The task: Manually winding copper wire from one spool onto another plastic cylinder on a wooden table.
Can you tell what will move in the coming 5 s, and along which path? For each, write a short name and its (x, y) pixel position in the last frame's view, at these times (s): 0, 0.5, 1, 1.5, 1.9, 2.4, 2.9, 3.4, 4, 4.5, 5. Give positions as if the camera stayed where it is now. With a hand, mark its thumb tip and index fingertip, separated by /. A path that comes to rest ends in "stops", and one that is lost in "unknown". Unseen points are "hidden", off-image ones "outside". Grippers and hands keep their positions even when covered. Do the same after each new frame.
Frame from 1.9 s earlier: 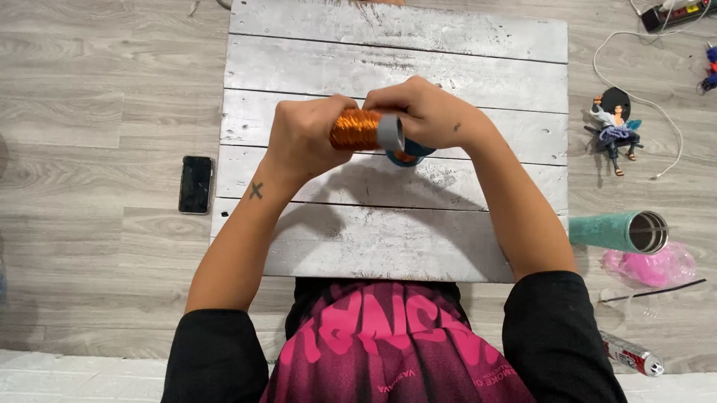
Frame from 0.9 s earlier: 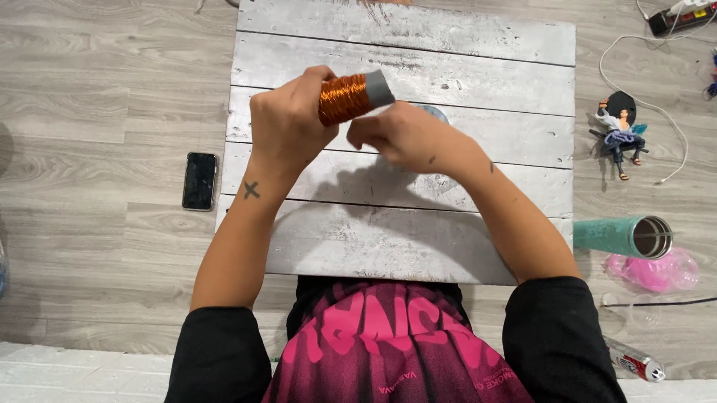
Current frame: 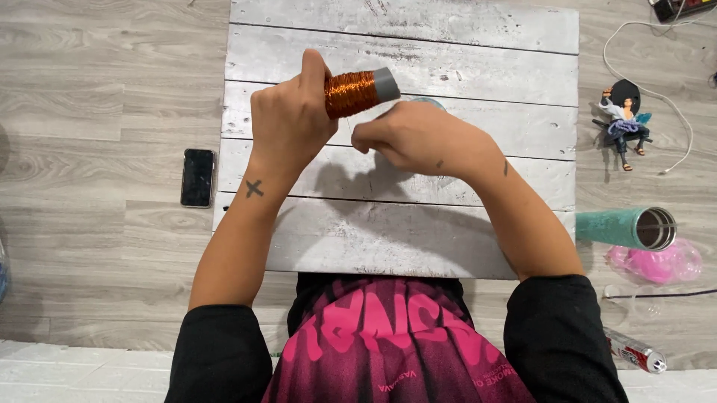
gray plastic cylinder wound with copper wire: (344, 96) (374, 151) (363, 124) (344, 104) (374, 158) (362, 113) (344, 95) (352, 133) (324, 95) (372, 163) (304, 78)
left hand: (320, 86)/(318, 78) (356, 132)/(352, 134) (355, 113)/(349, 105) (337, 105)/(339, 91) (359, 154)/(362, 145) (359, 120)/(356, 108) (317, 107)/(320, 97) (331, 127)/(329, 127) (333, 112)/(325, 111) (349, 151)/(351, 148) (312, 81)/(300, 81)
right hand: (379, 147)/(372, 150) (400, 121)/(386, 125) (401, 138)/(397, 140) (395, 157)/(389, 167) (420, 100)/(407, 108) (396, 148)/(401, 154) (390, 128)/(401, 140) (382, 121)/(375, 123) (380, 142)/(379, 151) (397, 142)/(412, 144) (361, 145)/(363, 153)

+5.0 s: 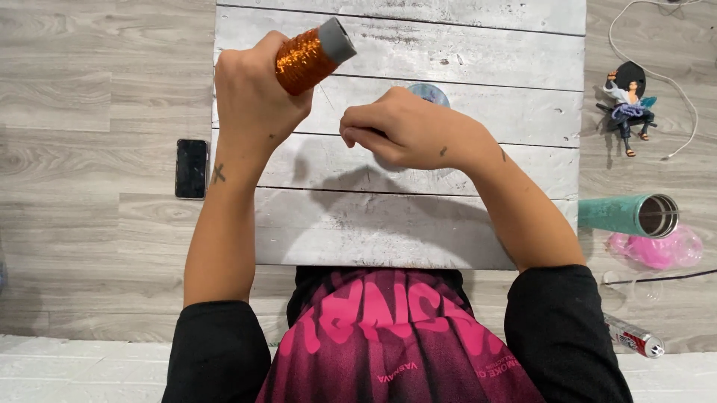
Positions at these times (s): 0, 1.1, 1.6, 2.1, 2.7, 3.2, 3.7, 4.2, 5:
gray plastic cylinder wound with copper wire: (298, 64) (343, 99) (336, 100) (322, 83) (325, 121) outside (336, 113) (327, 36) (329, 51)
blue wire supply spool: (423, 105) (423, 105) (423, 105) (378, 115) (388, 131) stops
left hand: (307, 67)/(295, 67) (319, 96)/(311, 99) (344, 109)/(339, 91) (298, 92)/(296, 95) (292, 125)/(288, 131) (304, 2)/outside (310, 110)/(299, 106) (292, 28)/(285, 32) (282, 47)/outside
right hand: (359, 135)/(361, 144) (367, 139)/(364, 139) (375, 114)/(373, 122) (359, 141)/(368, 150) (343, 71)/(346, 75) (347, 75)/(339, 95) (371, 38)/(362, 50) (359, 105)/(352, 111) (357, 117)/(354, 118)

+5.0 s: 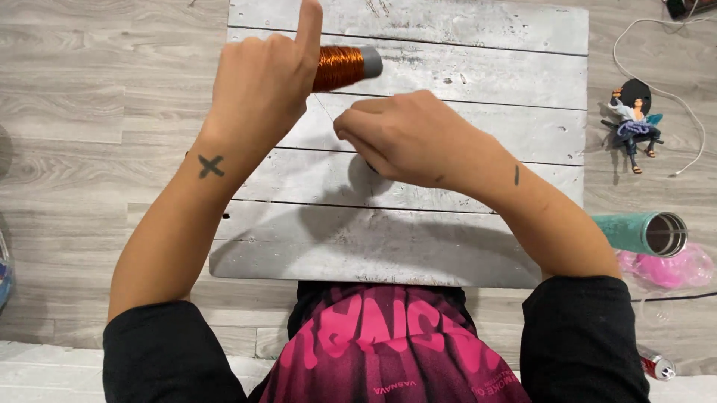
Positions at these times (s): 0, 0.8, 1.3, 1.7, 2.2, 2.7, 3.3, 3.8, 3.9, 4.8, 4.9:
gray plastic cylinder wound with copper wire: (330, 68) (361, 136) (326, 64) (330, 82) (358, 101) (387, 130) (344, 71) (360, 102) (339, 54) (340, 114) (346, 140)
left hand: (286, 65)/(300, 0) (342, 130)/(341, 105) (298, 85)/(297, 26) (300, 108)/(304, 70) (327, 126)/(332, 83) (338, 146)/(353, 108) (314, 98)/(314, 57) (328, 121)/(319, 72) (313, 81)/(294, 34) (310, 131)/(310, 93) (315, 155)/(319, 114)
right hand: (355, 132)/(352, 133) (372, 99)/(369, 104) (347, 159)/(342, 152) (379, 172)/(355, 161) (376, 137)/(368, 135) (383, 47)/(377, 57) (391, 142)/(377, 136) (368, 98)/(359, 83) (359, 116)/(349, 120) (372, 89)/(363, 89) (367, 99)/(356, 97)

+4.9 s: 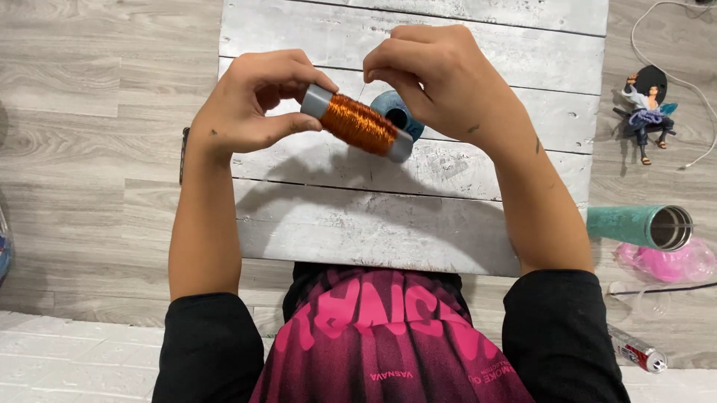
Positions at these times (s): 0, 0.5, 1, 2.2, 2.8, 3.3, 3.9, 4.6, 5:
gray plastic cylinder wound with copper wire: (357, 123) (341, 46) (353, 155) (324, 37) (322, 82) (364, 122) (363, 70) (349, 48) (367, 153)
left hand: (324, 138)/(329, 94) (316, 70)/(299, 30) (311, 163)/(325, 119) (297, 63)/(278, 22) (272, 90)/(291, 43) (330, 138)/(327, 92) (344, 92)/(337, 55) (327, 70)/(309, 31) (327, 159)/(338, 114)
right hand: (381, 79)/(370, 77) (346, 128)/(337, 132) (371, 77)/(365, 84) (327, 138)/(324, 135) (372, 118)/(378, 117) (388, 72)/(379, 74) (379, 106)/(364, 101) (354, 156)/(351, 165) (399, 54)/(396, 64)

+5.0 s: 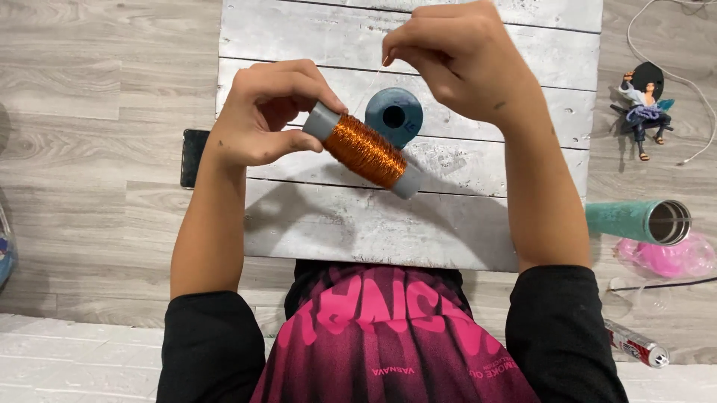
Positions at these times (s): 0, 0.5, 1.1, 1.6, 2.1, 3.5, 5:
gray plastic cylinder wound with copper wire: (364, 151) (353, 70) (348, 42) (372, 142) (361, 76) (357, 151) (342, 39)
left hand: (324, 158)/(335, 112) (337, 90)/(327, 52) (313, 61)/(290, 26) (335, 149)/(336, 102) (345, 95)/(327, 58) (319, 147)/(329, 106) (309, 68)/(278, 28)
right hand: (394, 53)/(392, 62) (385, 97)/(372, 90) (364, 122)/(356, 116) (386, 67)/(383, 71) (384, 95)/(382, 94) (379, 82)/(374, 84) (357, 114)/(363, 113)

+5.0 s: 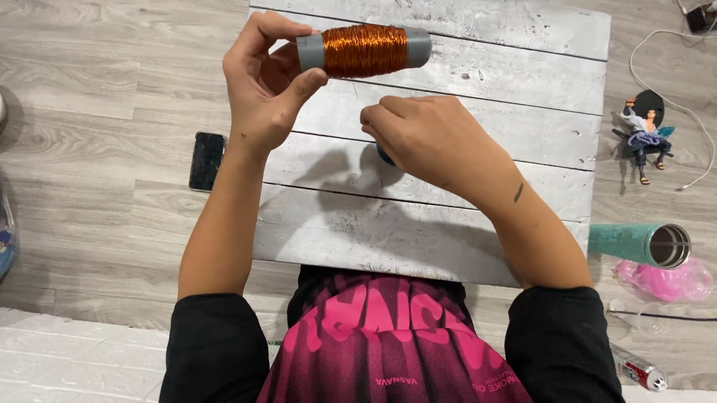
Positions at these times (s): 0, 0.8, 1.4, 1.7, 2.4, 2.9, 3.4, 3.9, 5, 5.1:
gray plastic cylinder wound with copper wire: (364, 52) (392, 143) (368, 95) (360, 48) (386, 123) (365, 57) (385, 126) (358, 47) (377, 42) (385, 40)
left hand: (330, 77)/(304, 38) (355, 155)/(353, 112) (324, 106)/(317, 64) (321, 71)/(303, 39) (343, 119)/(342, 87) (323, 61)/(313, 42) (344, 127)/(353, 91) (328, 63)/(314, 32) (342, 83)/(332, 44) (355, 90)/(336, 53)
right hand: (373, 122)/(378, 122) (412, 68)/(408, 71) (406, 107)/(389, 82) (401, 134)/(390, 126) (420, 70)/(414, 73) (409, 98)/(403, 95) (424, 72)/(414, 70) (383, 107)/(383, 110) (380, 73)/(382, 12) (388, 68)/(381, 21)

